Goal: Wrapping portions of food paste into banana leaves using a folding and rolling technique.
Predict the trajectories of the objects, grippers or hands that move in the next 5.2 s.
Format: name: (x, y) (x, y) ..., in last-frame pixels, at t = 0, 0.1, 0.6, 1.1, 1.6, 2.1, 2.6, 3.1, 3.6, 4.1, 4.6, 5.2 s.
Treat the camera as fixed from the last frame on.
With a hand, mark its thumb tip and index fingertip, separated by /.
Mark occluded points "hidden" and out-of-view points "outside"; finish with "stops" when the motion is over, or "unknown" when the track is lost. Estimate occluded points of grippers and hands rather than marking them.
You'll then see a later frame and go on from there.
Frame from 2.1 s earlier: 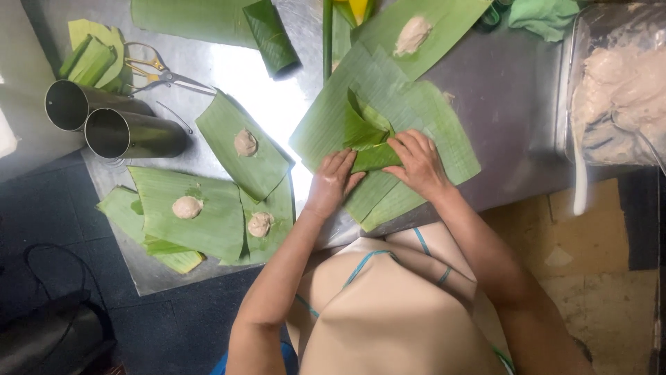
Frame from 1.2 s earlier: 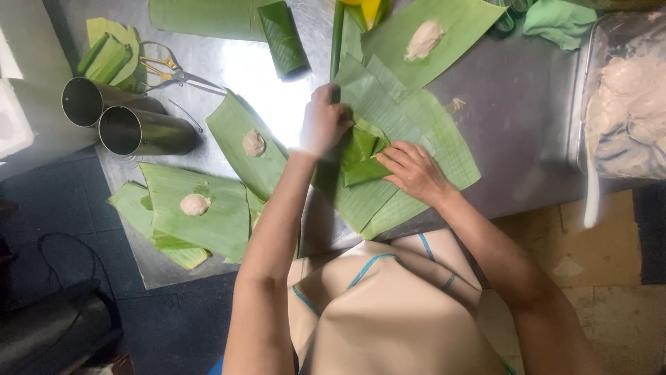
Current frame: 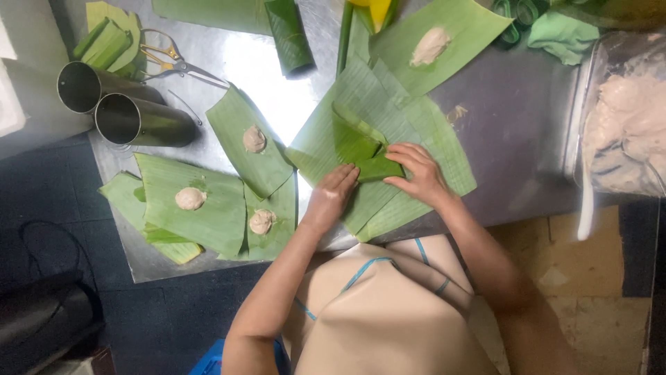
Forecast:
folded banana leaf packet: (366, 152) (365, 152) (360, 147) (356, 142) (349, 143) (354, 168) (355, 186) (357, 198) (368, 203) (361, 204) (366, 202) (374, 186)
left hand: (356, 183)/(358, 172) (357, 181)/(357, 169) (348, 165)/(348, 161) (338, 146)/(338, 146) (350, 159)/(341, 150) (349, 160)/(351, 151) (355, 173)/(358, 163) (354, 184)/(365, 167) (361, 187)/(364, 180) (373, 198)/(365, 183) (384, 212)/(358, 180) (368, 205)/(355, 180)
right hand: (382, 180)/(385, 155) (383, 179)/(387, 155) (379, 160)/(383, 153) (375, 137)/(375, 130) (361, 162)/(364, 144) (376, 168)/(368, 167) (361, 196)/(362, 184) (368, 196)/(374, 180) (373, 189)/(381, 185) (375, 196)/(365, 194) (402, 214)/(403, 181) (390, 180)/(394, 179)

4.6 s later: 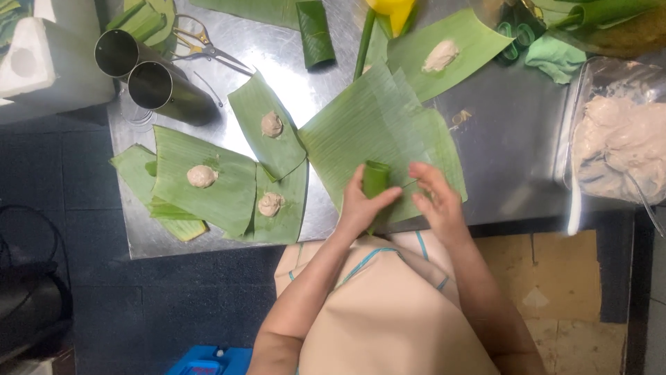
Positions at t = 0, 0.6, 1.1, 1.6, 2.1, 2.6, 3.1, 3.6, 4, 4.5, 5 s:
folded banana leaf packet: (376, 187) (380, 178) (374, 181) (371, 180) (372, 183) (375, 179) (382, 180) (381, 184) (334, 176) (335, 189) (335, 182)
left hand: (393, 196)/(368, 167) (374, 195)/(364, 170) (370, 188)/(365, 171) (371, 190)/(362, 170) (361, 188)/(360, 169) (363, 189)/(354, 170) (372, 203)/(373, 171) (390, 195)/(378, 173) (344, 176)/(338, 163) (340, 189)/(343, 178) (341, 179)/(344, 170)
right hand: (412, 195)/(414, 167) (396, 173)/(399, 174) (359, 151)/(371, 124) (355, 153)/(368, 124) (353, 152)/(366, 124) (348, 152)/(358, 124) (391, 149)/(383, 140) (387, 164)/(384, 159) (373, 94)/(368, 94) outside outside

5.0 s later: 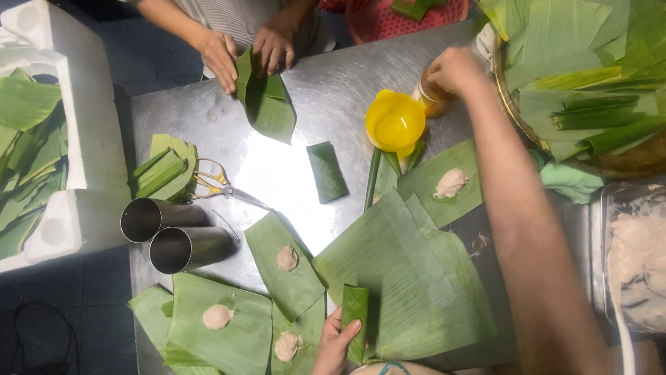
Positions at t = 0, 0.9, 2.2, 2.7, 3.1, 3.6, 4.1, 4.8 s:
folded banana leaf packet: (355, 321) (375, 335) (387, 333) (414, 328) outside outside outside (307, 217)
small bunch of yellow rubber bands: hidden (531, 242) (546, 259) stops
single rubber band: hidden hidden hidden (432, 342) outside outside (434, 374) hidden
left hand: (361, 321)/(363, 303) (381, 339)/(382, 325) (394, 332)/(391, 323) (424, 326)/(416, 314) outside/(381, 367) outside outside/(372, 346) (308, 224)/(286, 211)
right hand: (425, 79)/(427, 77) (542, 247)/(540, 249) (470, 240)/(473, 242) (433, 332)/(433, 334) outside outside (555, 372)/(465, 338) (503, 217)/(503, 212)

